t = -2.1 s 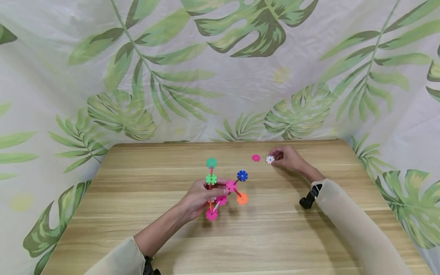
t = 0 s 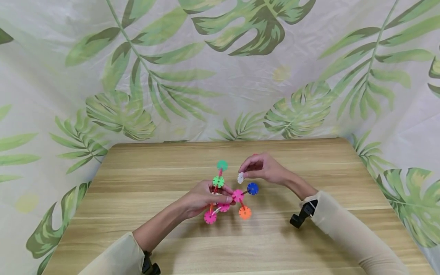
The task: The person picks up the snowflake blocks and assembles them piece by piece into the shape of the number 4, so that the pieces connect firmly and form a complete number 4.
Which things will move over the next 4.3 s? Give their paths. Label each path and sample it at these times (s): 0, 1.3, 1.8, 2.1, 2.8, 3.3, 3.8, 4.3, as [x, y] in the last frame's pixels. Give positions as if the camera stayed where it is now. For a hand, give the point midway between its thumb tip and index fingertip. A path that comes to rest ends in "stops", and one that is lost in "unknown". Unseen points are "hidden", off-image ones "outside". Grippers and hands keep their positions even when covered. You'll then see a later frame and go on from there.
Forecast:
white snowflake block: [241, 178] [237, 188] stops
right hand: [233, 174] [229, 183] [230, 189] [229, 191] [229, 194] [229, 195] [229, 193] [238, 180]

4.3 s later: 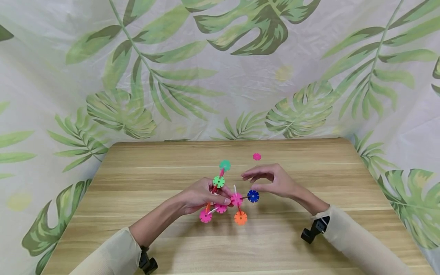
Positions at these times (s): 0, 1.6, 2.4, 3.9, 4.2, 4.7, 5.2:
pink snowflake block: [257, 157] [256, 157] [257, 157] [244, 173] [240, 178] [236, 182] [235, 184]
right hand: [239, 181] [249, 156] [249, 158] [237, 171] [234, 175] [230, 179] [230, 182]

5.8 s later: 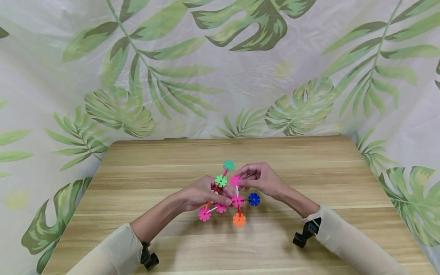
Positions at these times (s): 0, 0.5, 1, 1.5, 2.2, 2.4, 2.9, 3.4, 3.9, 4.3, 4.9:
left hand: [224, 200] [224, 199] [223, 199] [224, 200] [224, 198] [223, 198] [223, 196] [224, 192] [223, 187] [219, 185] [221, 188]

